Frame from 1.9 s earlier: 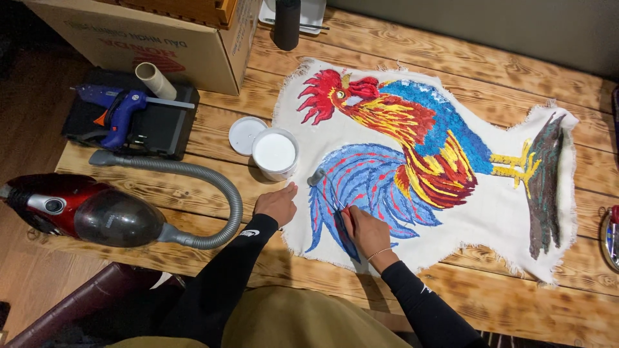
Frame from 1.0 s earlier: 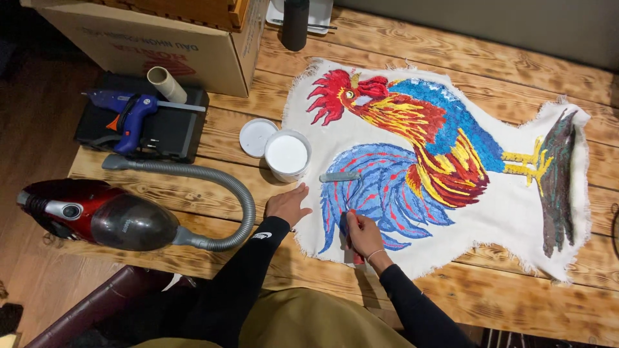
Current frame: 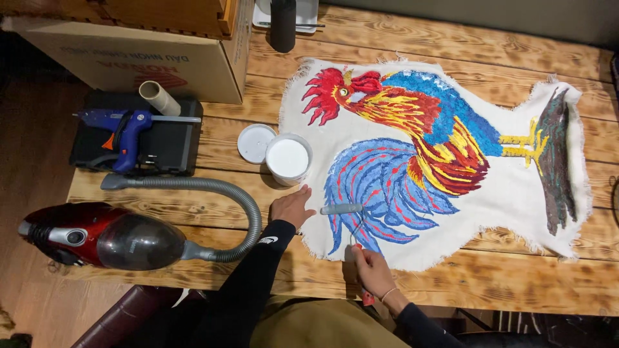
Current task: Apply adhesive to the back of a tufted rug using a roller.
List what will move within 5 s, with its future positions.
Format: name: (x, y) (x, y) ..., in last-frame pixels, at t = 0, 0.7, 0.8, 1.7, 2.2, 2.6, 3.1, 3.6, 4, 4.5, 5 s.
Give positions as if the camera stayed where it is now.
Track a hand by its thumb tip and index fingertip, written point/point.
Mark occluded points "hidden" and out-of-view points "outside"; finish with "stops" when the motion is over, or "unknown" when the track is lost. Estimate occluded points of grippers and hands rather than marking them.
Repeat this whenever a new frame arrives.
small paint roller with red handle: (354, 238) (349, 178) (345, 183) (341, 186) (341, 187) (341, 186) (349, 185) (349, 216) (355, 228) (371, 244) (324, 172)
left hand: (313, 213)/(308, 189) (312, 213)/(307, 191) (313, 214)/(307, 192) (309, 212)/(309, 193) (313, 214)/(310, 192) (314, 215)/(310, 191) (314, 215)/(309, 192) (312, 215)/(308, 192) (312, 215)/(308, 193) (309, 214)/(307, 195) (316, 241)/(307, 201)
right hand: (355, 249)/(360, 269) (348, 182)/(339, 204) (343, 184)/(333, 205) (339, 185)/(327, 199) (337, 188)/(329, 208) (338, 190)/(330, 211) (346, 194)/(341, 215) (348, 225)/(355, 247) (354, 240)/(362, 261) (373, 254)/(379, 271) (332, 189)/(342, 189)

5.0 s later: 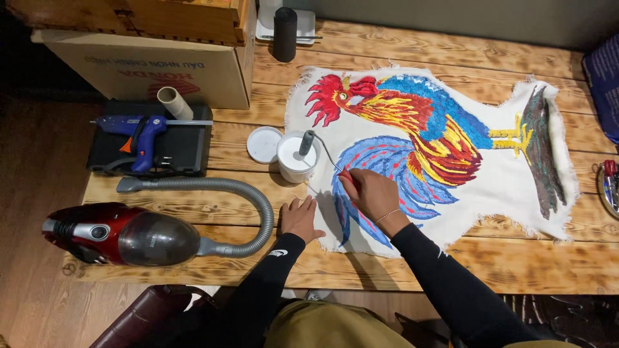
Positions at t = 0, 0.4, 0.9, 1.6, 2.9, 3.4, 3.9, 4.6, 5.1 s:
small paint roller with red handle: (332, 163) (339, 156) (342, 160) (369, 215) (378, 218) (378, 219) (384, 232) (381, 225) (378, 226)
right hand: (341, 179)/(349, 179) (346, 175)/(353, 179) (356, 165)/(345, 186) (376, 230)/(383, 235) (384, 233)/(391, 236) (384, 235)/(393, 239) (393, 249)/(402, 253) (388, 243)/(397, 245) (386, 242)/(396, 244)

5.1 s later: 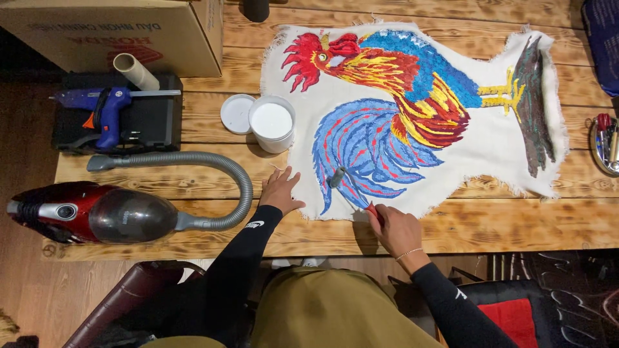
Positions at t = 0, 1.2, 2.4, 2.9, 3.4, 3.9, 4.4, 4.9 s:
small paint roller with red handle: (360, 196) (355, 186) (345, 199) (346, 209) (343, 199) (333, 195) (338, 182) (336, 148)
right hand: (369, 212)/(378, 214) (361, 196)/(366, 215) (347, 211)/(352, 220) (345, 220)/(348, 227) (342, 213)/(342, 220) (341, 206)/(349, 208) (342, 196)/(350, 199) (335, 165)/(341, 167)

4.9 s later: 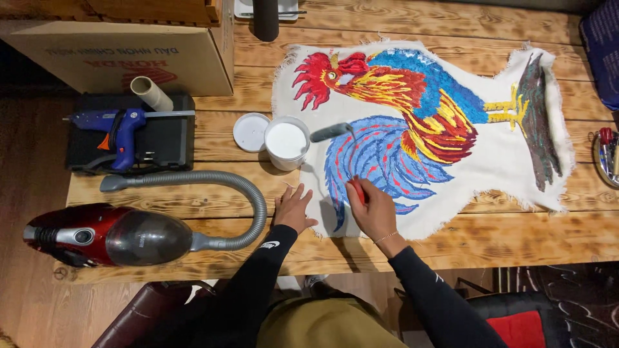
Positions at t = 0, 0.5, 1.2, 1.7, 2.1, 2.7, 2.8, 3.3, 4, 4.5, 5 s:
small paint roller with red handle: (349, 167) (317, 156) (336, 152) (386, 175) (395, 179) (365, 190) (362, 189) (359, 182) (362, 197) (361, 195) (351, 187)
right hand: (349, 184)/(354, 185) (322, 170)/(334, 173) (346, 160)/(341, 179) (400, 177)/(396, 199) (405, 186)/(404, 207) (372, 204)/(380, 209) (369, 202)/(379, 206) (365, 194)/(374, 197) (362, 208)/(365, 218) (361, 208)/(367, 215) (352, 197)/(360, 200)

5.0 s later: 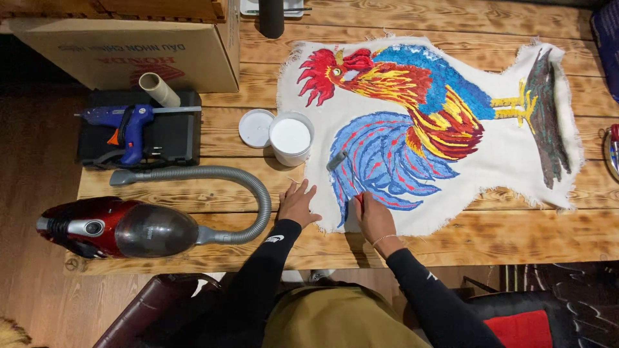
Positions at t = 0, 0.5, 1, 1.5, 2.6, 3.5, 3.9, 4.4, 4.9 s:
small paint roller with red handle: (353, 188) (354, 185) (351, 183) (350, 189) (362, 219) (320, 145) (321, 141) (332, 155) (388, 208)
right hand: (354, 198)/(362, 201) (352, 195)/(351, 208) (347, 192)/(352, 199) (348, 198)/(350, 208) (361, 232)/(366, 237) (325, 162)/(336, 162) (327, 160)/(339, 160) (335, 156)/(338, 172) (390, 218)/(393, 234)

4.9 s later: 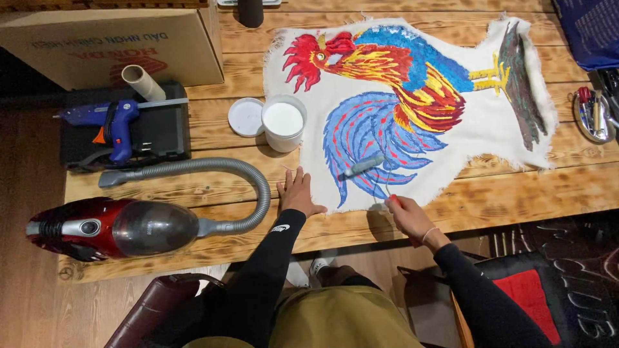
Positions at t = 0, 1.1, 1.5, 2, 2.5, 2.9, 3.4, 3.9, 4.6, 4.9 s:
small paint roller with red handle: (385, 189) (378, 211) (379, 212) (376, 212) (377, 220) (369, 228) (365, 231) (363, 218) (369, 218) (378, 204)
right hand: (388, 197)/(392, 212) (382, 227)/(393, 229) (380, 227)/(391, 229) (381, 229)/(392, 231) (375, 234)/(379, 239) (366, 240)/(369, 247) (361, 245)/(361, 251) (362, 231)/(365, 238) (368, 231)/(372, 236) (375, 217)/(381, 226)

